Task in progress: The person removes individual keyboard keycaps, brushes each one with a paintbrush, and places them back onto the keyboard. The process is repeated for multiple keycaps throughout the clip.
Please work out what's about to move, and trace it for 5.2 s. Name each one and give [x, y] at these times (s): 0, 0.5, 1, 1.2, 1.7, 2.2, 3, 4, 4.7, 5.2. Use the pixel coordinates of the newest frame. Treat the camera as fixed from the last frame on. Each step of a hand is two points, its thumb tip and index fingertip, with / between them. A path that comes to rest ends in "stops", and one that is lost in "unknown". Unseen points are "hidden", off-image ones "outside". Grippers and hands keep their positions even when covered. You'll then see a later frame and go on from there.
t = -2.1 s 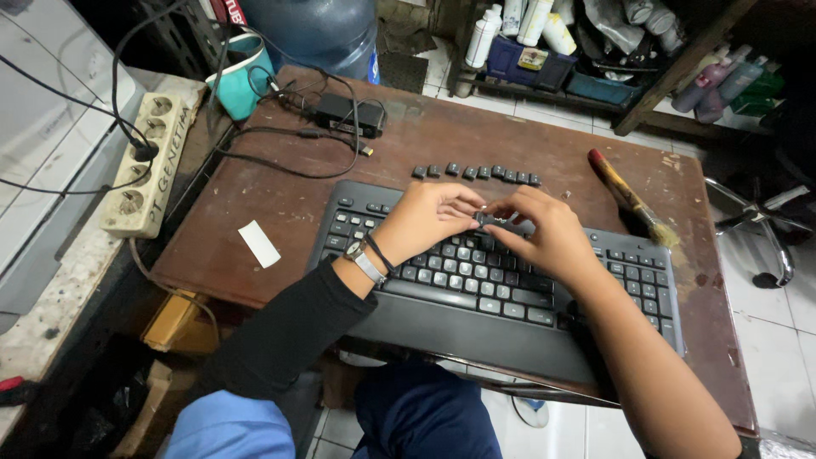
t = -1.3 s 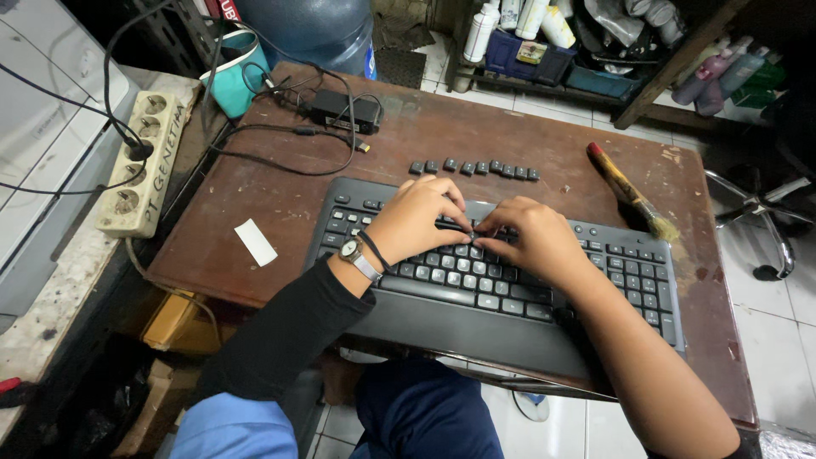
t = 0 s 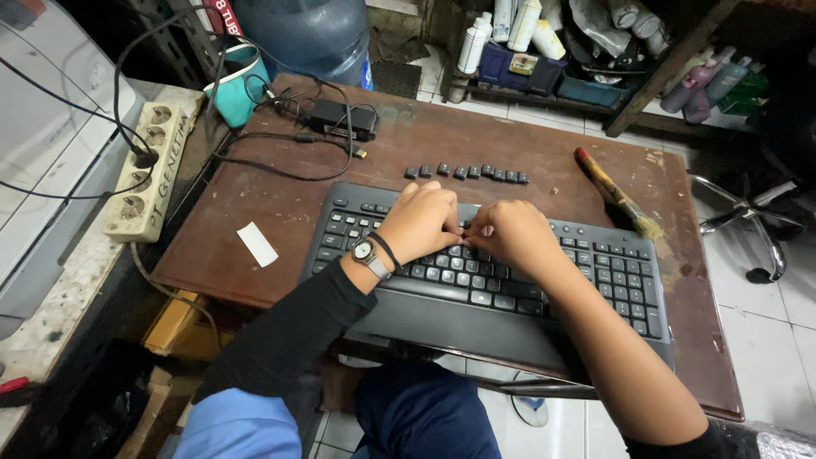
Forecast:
wooden paintbrush with red tip: [616, 194] [616, 194] [616, 194] [616, 194] [607, 181] [666, 126] [630, 159] [592, 160] [583, 165] [591, 164]
small black keycap: [523, 179] [507, 183] [489, 187] [483, 201] [477, 169] [520, 165] [511, 157] hidden hidden hidden
left hand: [458, 239]/[454, 236] [462, 206]/[461, 202] [479, 207]/[480, 171] [487, 208]/[490, 184] [487, 183]/[484, 153] [525, 179]/[523, 149] [515, 170]/[512, 145] [509, 186]/[514, 162] [501, 189]/[512, 169] [511, 192]/[514, 171]
right hand: [473, 240]/[476, 238] [547, 174]/[545, 156] [497, 196]/[494, 174] [483, 215]/[480, 190] [595, 201]/[614, 186] [603, 137]/[651, 117] [554, 164]/[605, 149] [525, 177]/[551, 148] [521, 187]/[538, 161] [529, 177]/[545, 151]

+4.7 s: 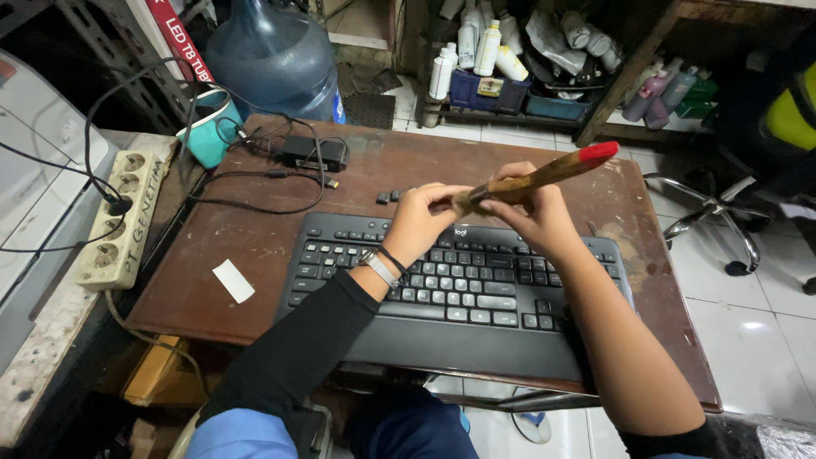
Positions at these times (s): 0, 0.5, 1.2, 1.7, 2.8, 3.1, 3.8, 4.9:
wooden paintbrush with red tip: [529, 182] [535, 182] [540, 180] [539, 178] [508, 202] [521, 191] [514, 192] [532, 211]
small black keycap: hidden hidden [471, 198] hidden hidden hidden hidden [454, 184]
left hand: [464, 210]/[472, 190] [473, 212]/[474, 192] [471, 211]/[470, 188] [469, 210]/[472, 187] [458, 208]/[465, 187] [463, 208]/[468, 190] [463, 211]/[470, 190] [458, 194]/[458, 176]
right hand: [481, 207]/[493, 181] [487, 197]/[498, 172] [496, 193]/[507, 168] [492, 201]/[501, 174] [480, 211]/[486, 190] [487, 207]/[493, 182] [493, 206]/[491, 180] [498, 189]/[487, 171]

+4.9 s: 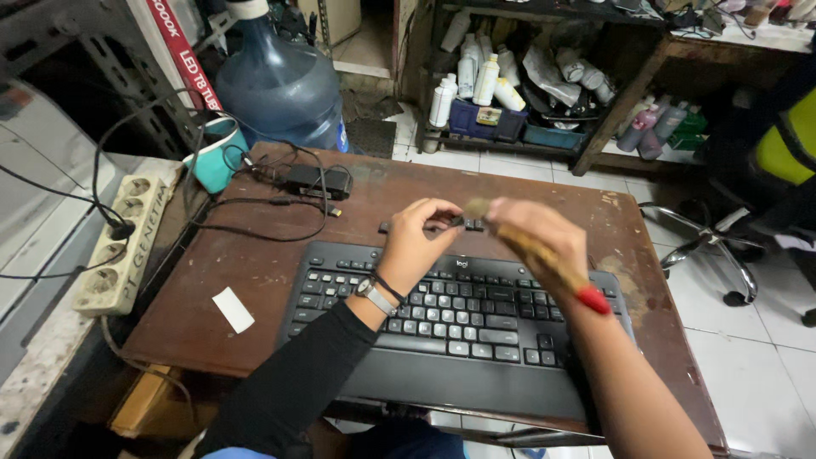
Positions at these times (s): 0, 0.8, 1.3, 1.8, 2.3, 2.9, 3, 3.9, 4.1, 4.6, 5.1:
wooden paintbrush with red tip: [535, 252] [538, 238] [532, 209] [557, 219] [557, 228] stops
small black keycap: [456, 219] [453, 210] [451, 204] [452, 216] [429, 261] [424, 278] [425, 279] [423, 283] [423, 283] [421, 282] hidden
left hand: [460, 228]/[461, 211] [460, 229]/[463, 214] [450, 207]/[450, 192] [450, 220]/[451, 200] [423, 264]/[426, 242] [421, 279]/[423, 255] [419, 284]/[422, 256] [417, 290]/[417, 278] stops
right hand: [501, 227]/[490, 210] [476, 236]/[483, 217] [502, 234]/[511, 217] [565, 228]/[570, 222] [438, 269]/[438, 257] [430, 284]/[430, 273] [428, 287]/[430, 273] [431, 291]/[434, 278] [429, 292]/[432, 279] [429, 290]/[438, 284] [451, 248]/[455, 246]

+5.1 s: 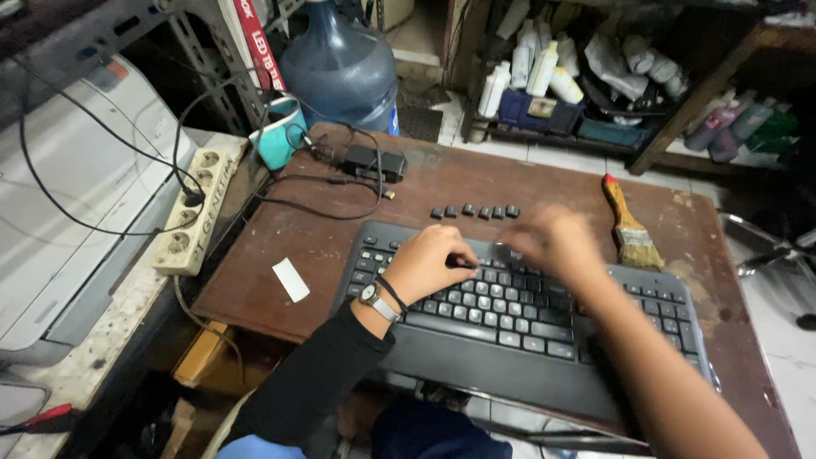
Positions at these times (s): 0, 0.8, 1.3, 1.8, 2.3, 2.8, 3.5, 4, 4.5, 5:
wooden paintbrush with red tip: [626, 223] [626, 223] [622, 213] [633, 176] [617, 197] [638, 219] [655, 205] [640, 209] [617, 216] [589, 210]
small black keycap: [523, 227] [500, 245] [490, 247] [499, 237] [507, 226] [510, 218] [521, 227] [516, 219] hidden hidden
left hand: [470, 276]/[471, 266] [501, 258]/[505, 234] [500, 256]/[482, 260] [533, 238]/[516, 235] [507, 226]/[502, 221] [509, 227]/[505, 217] [522, 235]/[522, 221] [517, 226]/[523, 207] [510, 228]/[514, 207] [500, 225]/[511, 209]
right hand: [507, 238]/[511, 236] [490, 258]/[490, 236] [603, 227]/[643, 233] [606, 185]/[605, 172] [564, 207]/[587, 194] [567, 225]/[606, 208] [586, 205]/[622, 198] [573, 209]/[612, 201] [546, 224]/[591, 204] [531, 223]/[568, 205]

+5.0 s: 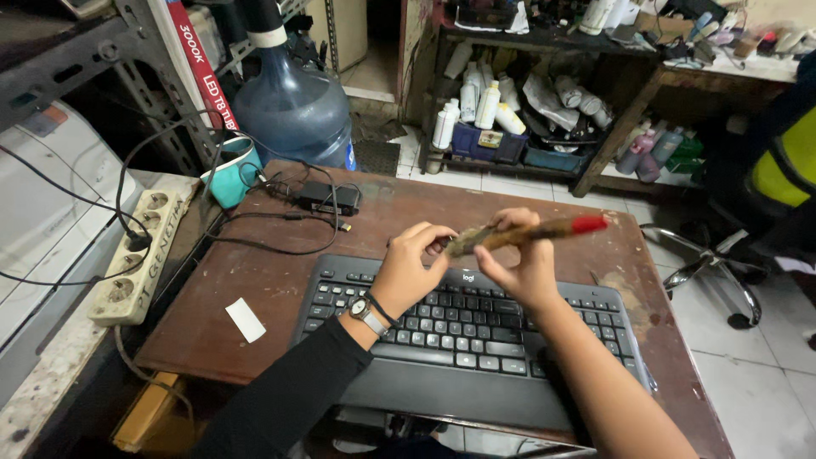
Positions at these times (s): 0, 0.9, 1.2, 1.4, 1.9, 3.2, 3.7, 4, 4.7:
wooden paintbrush with red tip: [523, 233] [546, 239] [541, 231] [541, 252] [511, 247] [536, 254] stops
small black keycap: hidden [455, 242] [453, 241] hidden hidden [451, 243] [445, 296] [442, 288] [436, 269]
left hand: [449, 251]/[457, 236] [454, 251]/[454, 240] [451, 252]/[458, 237] [456, 264]/[457, 245] [443, 254]/[456, 240] [446, 254]/[449, 228] [426, 262]/[436, 256] [419, 255]/[429, 249] [434, 277]/[438, 260]
right hand: [476, 247]/[507, 230] [496, 242]/[527, 231] [498, 233]/[527, 218] [484, 257]/[518, 239] [469, 261]/[493, 239] [456, 257]/[449, 244] [467, 273]/[456, 259] [442, 293]/[442, 281] [440, 275]/[439, 258]

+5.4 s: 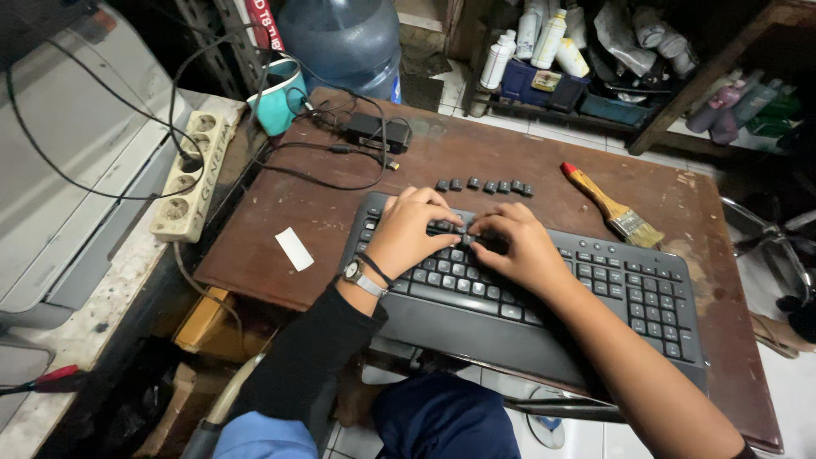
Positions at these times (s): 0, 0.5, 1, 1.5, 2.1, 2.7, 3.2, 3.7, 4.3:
wooden paintbrush with red tip: [609, 207] [609, 207] [609, 207] [609, 207] [609, 207] [615, 171] [606, 151] [620, 156] [616, 157]
small black keycap: [527, 190] [527, 190] [531, 180] [535, 169] [519, 160] [520, 157] [513, 154] [506, 151] [502, 154]
left hand: [455, 242]/[456, 223] [457, 245]/[456, 241] [459, 241]/[458, 238] [477, 198]/[480, 190] [519, 165]/[519, 149] [513, 168]/[527, 149] [505, 162]/[505, 138] [503, 163]/[504, 138] [497, 164]/[503, 138]
right hand: [471, 248]/[474, 230] [470, 251]/[473, 241] [485, 212]/[487, 205] [530, 179]/[540, 162] [519, 171]/[519, 145] [627, 190]/[626, 188] [578, 150]/[583, 145] [587, 156]/[586, 148] [580, 152]/[581, 149]

